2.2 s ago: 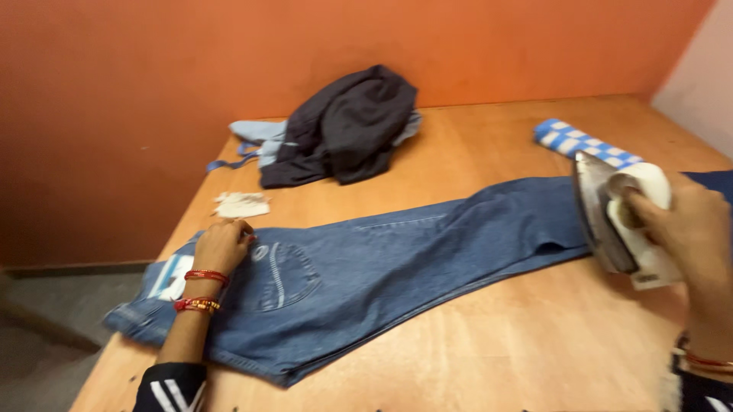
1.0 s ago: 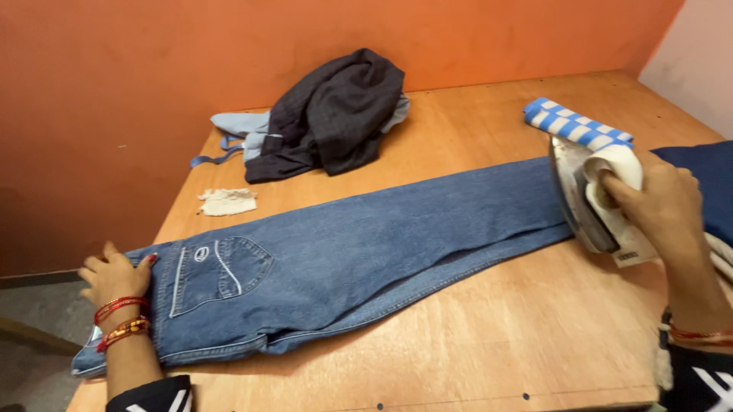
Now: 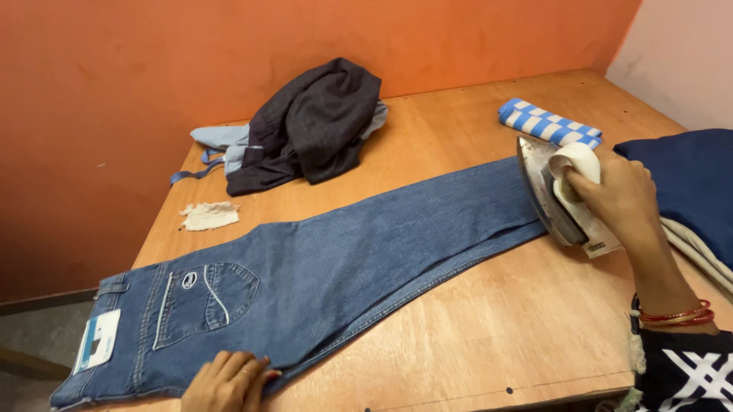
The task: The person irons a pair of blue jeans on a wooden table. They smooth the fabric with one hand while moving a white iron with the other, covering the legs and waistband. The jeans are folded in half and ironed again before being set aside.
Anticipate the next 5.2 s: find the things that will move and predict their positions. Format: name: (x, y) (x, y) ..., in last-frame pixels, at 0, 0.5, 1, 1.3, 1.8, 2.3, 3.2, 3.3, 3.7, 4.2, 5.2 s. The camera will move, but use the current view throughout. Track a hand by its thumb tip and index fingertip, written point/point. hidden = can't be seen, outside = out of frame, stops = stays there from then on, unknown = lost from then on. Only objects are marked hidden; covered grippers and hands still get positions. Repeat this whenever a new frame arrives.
white clothes iron: (564, 197) (573, 186) (629, 165) (639, 161) (627, 163) (629, 162) (562, 188) (524, 194) (376, 246) (458, 205) (589, 226)
blue denim jeans with back pocket: (326, 272) (323, 264) (341, 233) (357, 220) (396, 206) (259, 275) stops
left hand: (271, 364)/(261, 356) (361, 339)/(358, 309) (456, 237)/(460, 232) (473, 233)/(477, 216) (547, 188)/(544, 173) (568, 203)/(568, 179) (400, 324)/(411, 273) (397, 327)/(409, 276) (312, 230)/(310, 239) (350, 278)/(327, 227) (329, 338)/(326, 279)
right hand: (567, 176)/(582, 153) (584, 163)/(604, 154) (645, 134)/(668, 137) (655, 129)/(679, 138) (643, 132)/(667, 137) (644, 132)/(667, 140) (562, 156)/(571, 158) (517, 165)/(518, 165) (348, 219)/(356, 217) (447, 185)/(446, 179) (562, 191)/(567, 183)

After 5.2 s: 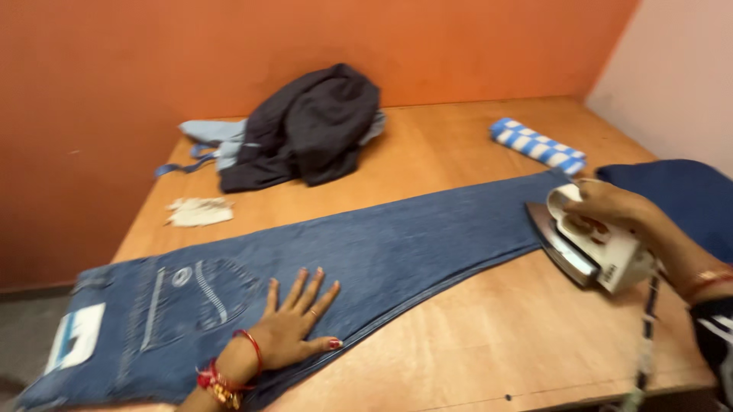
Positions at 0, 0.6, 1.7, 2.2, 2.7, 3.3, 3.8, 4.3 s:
white clothes iron: (586, 244) (303, 303) (413, 236) (488, 221) (297, 343) (523, 217) (415, 252) (271, 244)
left hand: (336, 346)/(332, 284) (193, 302)/(187, 273) (172, 309)/(170, 275) (180, 306)/(179, 278) (176, 304)/(178, 277) (179, 303)/(178, 279) (163, 307)/(150, 286) (134, 323)/(137, 293)
right hand: (563, 209)/(566, 201) (258, 282)/(287, 261) (390, 203)/(403, 212) (469, 189)/(480, 193) (253, 338)/(267, 319) (511, 190)/(524, 198) (396, 230)/(388, 222) (243, 217)/(250, 210)

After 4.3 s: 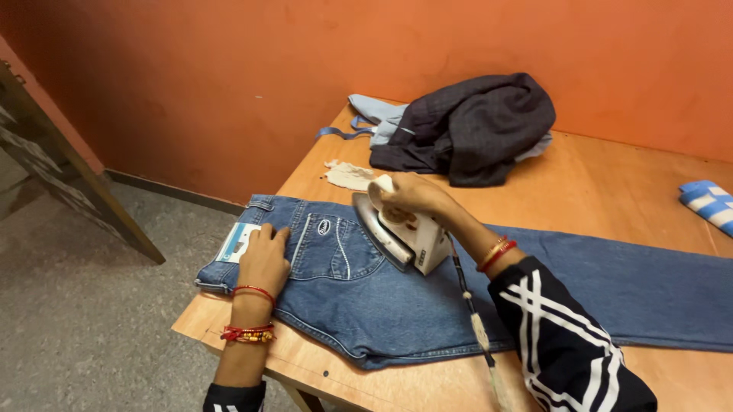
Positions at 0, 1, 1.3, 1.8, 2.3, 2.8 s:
white clothes iron: (401, 229) (445, 251) (476, 233) (345, 270) (405, 308) (555, 277)
left hand: (276, 252)/(285, 230) (313, 250)/(309, 225) (307, 251)/(311, 226) (245, 246)/(248, 230) (254, 242)/(231, 225) (251, 239)/(230, 229)
right hand: (386, 196)/(392, 192) (433, 218)/(438, 212) (465, 204)/(474, 211) (325, 242)/(329, 234) (386, 278)/(395, 268) (532, 233)/(545, 250)

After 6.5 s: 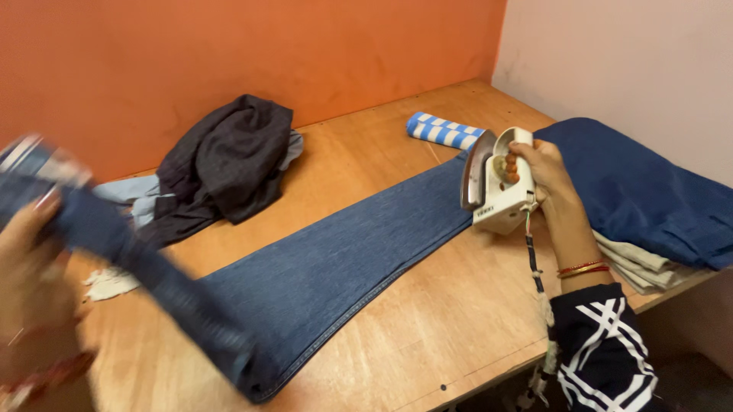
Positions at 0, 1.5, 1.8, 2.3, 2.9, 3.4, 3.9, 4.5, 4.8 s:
white clothes iron: (497, 181) (545, 150) (551, 149) (524, 155) (348, 260) (338, 238) (373, 268) (373, 209) (409, 215)
blue denim jeans with back pocket: (292, 286) (379, 203) (388, 206) (390, 222) stops
left hand: (86, 169)/(29, 155) (459, 179)/(475, 153) (479, 207)/(498, 180) (401, 301)/(405, 251) (335, 330)/(345, 312) (338, 326)/(342, 315) (341, 327)/(343, 315) (321, 304)/(340, 280) (321, 304)/(338, 279)
right hand: (512, 144)/(511, 149) (561, 125)/(573, 125) (569, 125)/(581, 124) (538, 130)/(545, 124) (320, 226)/(325, 221) (314, 216)/(320, 220) (342, 243)/(352, 235) (354, 180)/(364, 185) (385, 188)/(394, 186)

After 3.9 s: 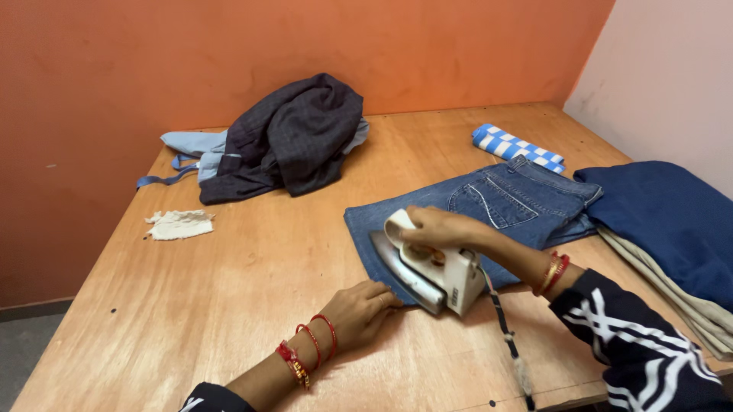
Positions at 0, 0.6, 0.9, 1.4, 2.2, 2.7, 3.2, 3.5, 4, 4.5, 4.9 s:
white clothes iron: (428, 265) (427, 209) (464, 222) (511, 191) (566, 235) (596, 253) (610, 176) (628, 181) (650, 189) (628, 190) (624, 184)
blue denim jeans with back pocket: (472, 217) (472, 217) (472, 217) (472, 217) (472, 217) (472, 217) (461, 226) (460, 221) (511, 161) (416, 187) (427, 246)
left hand: (395, 315)/(397, 304) (371, 290)/(393, 271) (371, 289)/(392, 268) (374, 289)/(387, 268) (371, 287)/(384, 266) (366, 275)/(385, 258) (364, 272)/(386, 253) (378, 252)/(400, 245) (425, 124)/(411, 105) outside (462, 171)/(474, 137)
right hand: (403, 234)/(411, 230) (415, 176)/(422, 183) (445, 191)/(454, 190) (504, 157)/(513, 162) (548, 205)/(550, 204) (599, 213)/(599, 215) (634, 171)/(652, 162) (647, 175)/(668, 171) (662, 184)/(683, 181) (642, 180)/(659, 182) (630, 176)/(644, 183)

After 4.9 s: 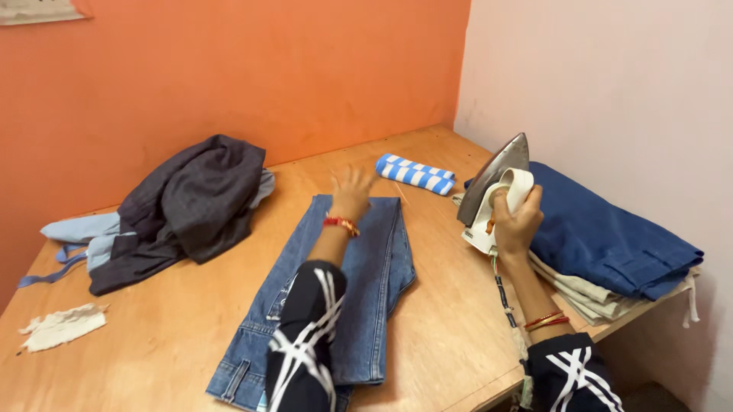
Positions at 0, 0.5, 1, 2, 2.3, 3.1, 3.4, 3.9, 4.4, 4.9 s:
white clothes iron: (496, 197) (477, 208) (466, 217) (450, 224) (345, 283) (344, 239) (349, 224) (383, 225) (408, 235) (385, 288)
left hand: (370, 206)/(373, 173) (319, 367)/(333, 317) (298, 406)/(315, 358) outside/(315, 347) outside/(321, 383) outside/(329, 388) outside/(334, 384) outside/(330, 384) outside/(328, 388) outside/(330, 389)
right hand: (498, 190)/(511, 193) (483, 197)/(499, 195) (473, 205)/(486, 203) (460, 204)/(465, 194) (328, 254)/(327, 244) (325, 215)/(338, 221) (331, 201)/(342, 205) (362, 201)/(372, 202) (391, 208)/(399, 208) (365, 262)/(364, 251)

